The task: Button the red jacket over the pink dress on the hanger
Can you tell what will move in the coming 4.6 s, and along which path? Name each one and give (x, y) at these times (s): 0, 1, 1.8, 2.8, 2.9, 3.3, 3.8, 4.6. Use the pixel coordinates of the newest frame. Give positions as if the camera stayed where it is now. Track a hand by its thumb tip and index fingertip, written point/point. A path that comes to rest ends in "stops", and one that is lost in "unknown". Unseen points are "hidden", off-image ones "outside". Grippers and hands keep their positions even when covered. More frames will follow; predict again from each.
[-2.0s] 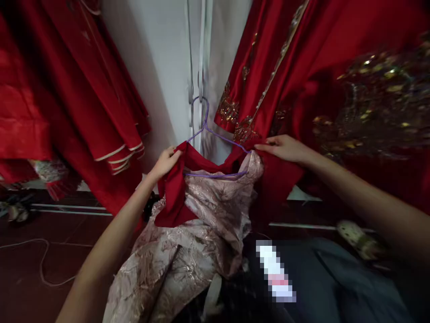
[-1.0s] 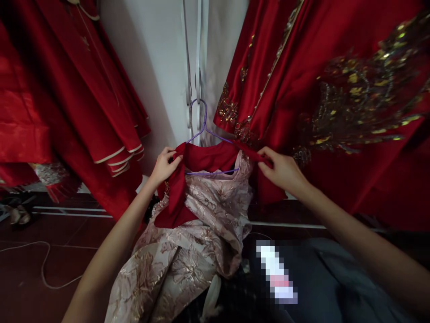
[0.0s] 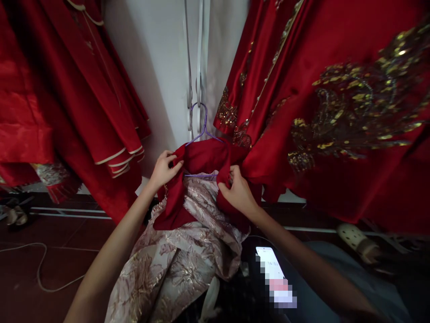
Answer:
red jacket with flower buttons: (206, 162) (204, 174) (204, 174) (204, 176) (205, 178) stops
left hand: (182, 163)/(180, 165) (203, 185)/(198, 178) (206, 187)/(207, 185) (208, 208)/(214, 189) (201, 212)/(204, 195) (202, 209)/(196, 216) (223, 228)/(229, 226) (183, 196)/(183, 191)
right hand: (222, 183)/(225, 174) (215, 180)/(211, 177) (210, 184)/(209, 178) (211, 202)/(215, 175) (215, 204)/(219, 181) (224, 203)/(229, 198) (208, 189)/(214, 185) (187, 195)/(189, 187)

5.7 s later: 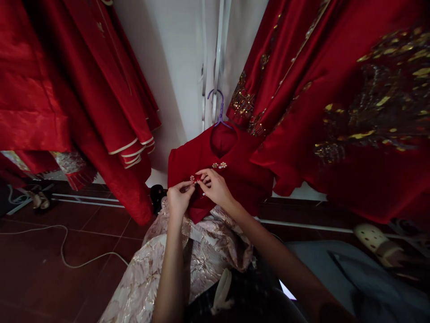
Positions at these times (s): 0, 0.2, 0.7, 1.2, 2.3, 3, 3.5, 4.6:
left hand: (195, 186)/(194, 183) (196, 186)/(195, 183) (203, 208)/(208, 201) (206, 210)/(208, 207) (209, 206)/(210, 203) (204, 207)/(204, 201) (210, 205)/(208, 204) (210, 205)/(209, 204)
right hand: (202, 183)/(197, 175) (201, 182)/(196, 177) (228, 204)/(227, 200) (223, 208)/(227, 203) (214, 202)/(213, 198) (220, 196)/(222, 194) (217, 205)/(218, 203) (216, 206)/(217, 203)

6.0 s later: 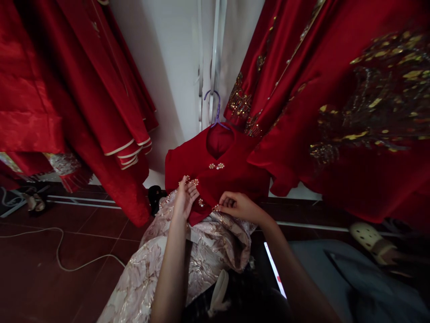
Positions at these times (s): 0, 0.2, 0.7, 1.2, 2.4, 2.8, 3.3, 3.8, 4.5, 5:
red jacket with flower buttons: (214, 174) (216, 174) (226, 176) (230, 176) (169, 199) (183, 202) stops
pink brocade dress: (199, 248) (199, 248) (199, 248) (199, 248) (207, 226) (210, 228) (208, 234) (212, 230) (209, 227) (214, 228)
left hand: (186, 178)/(195, 184) (192, 171)/(206, 179) (224, 169)/(223, 167) (220, 162)/(220, 157) (170, 187)/(176, 172) (182, 150)/(183, 152) (174, 170)/(172, 176) (217, 175)/(217, 176) (208, 176)/(207, 181) (226, 176)/(227, 182)
right hand: (219, 209)/(222, 208) (226, 213)/(227, 211) (233, 215)/(234, 214) (239, 147)/(227, 146) (262, 148)/(262, 152) (265, 145)/(262, 145) (268, 179)/(264, 180) (251, 149)/(249, 150) (281, 148)/(281, 148) (261, 137)/(260, 137)

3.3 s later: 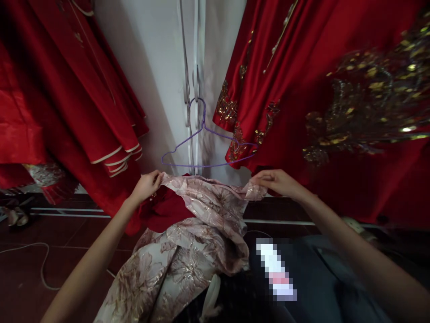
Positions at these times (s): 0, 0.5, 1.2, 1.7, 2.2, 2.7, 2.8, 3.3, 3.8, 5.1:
red jacket with flower buttons: (165, 208) (165, 208) (165, 208) (165, 208) (165, 208) (165, 208) (165, 208) (165, 208) (161, 209) (169, 181)
pink brocade dress: (200, 239) (204, 234) (200, 231) (205, 233) (202, 231) (203, 231) (202, 231) (202, 232) (200, 231) (190, 236)
left hand: (164, 176)/(162, 182) (205, 179)/(207, 180) (196, 181)/(196, 186) (213, 181)/(215, 186) (157, 173)/(156, 173) (154, 173)/(153, 172) (153, 172)/(153, 171) (158, 155)/(165, 160) (159, 183)/(158, 186) (175, 143)/(178, 146)
right hand: (254, 182)/(251, 182) (236, 153)/(235, 154) (266, 150)/(265, 151) (245, 142)/(244, 141) (241, 142)/(242, 140) (244, 141)/(245, 138) (244, 140)/(245, 138) (242, 144)/(245, 143) (240, 144)/(243, 142) (207, 167)/(204, 169)

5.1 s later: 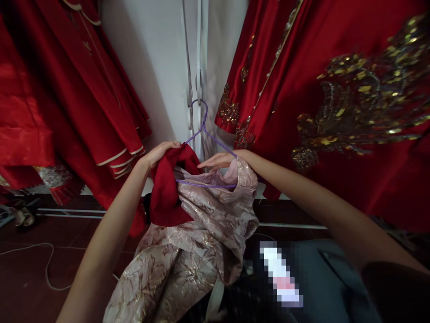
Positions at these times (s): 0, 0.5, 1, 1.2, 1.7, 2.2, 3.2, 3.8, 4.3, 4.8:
red jacket with flower buttons: (171, 182) (177, 166) (190, 163) (191, 163) (196, 166) (198, 166) (204, 172) stops
left hand: (177, 145)/(180, 148) (179, 147)/(177, 151) (178, 150)/(174, 156) (177, 150)/(174, 157) (187, 153)/(182, 159) (185, 159)/(180, 159) (206, 183)/(206, 176) (203, 183)/(200, 180) (204, 187)/(207, 183) (208, 184)/(207, 183)
right hand: (208, 169)/(205, 170) (221, 154)/(220, 148) (273, 147)/(267, 143) (278, 147)/(272, 145) (239, 148)/(242, 151) (205, 192)/(208, 197) (208, 180)/(210, 177) (209, 187)/(207, 175) (211, 180)/(206, 174) (213, 180)/(208, 172)

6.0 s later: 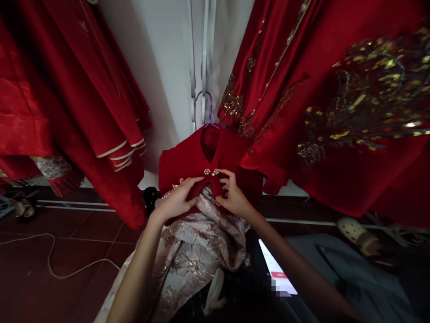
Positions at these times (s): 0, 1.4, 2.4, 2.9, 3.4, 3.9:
left hand: (200, 199)/(206, 181) (182, 192)/(178, 185) (184, 187)/(184, 183) (184, 187)/(183, 184) (186, 198)/(184, 191) (194, 208)/(195, 206)
right hand: (217, 197)/(219, 173) (203, 191)/(206, 181) (190, 183)/(190, 182) (190, 183)/(189, 182) (202, 185)/(197, 182) (210, 210)/(212, 206)

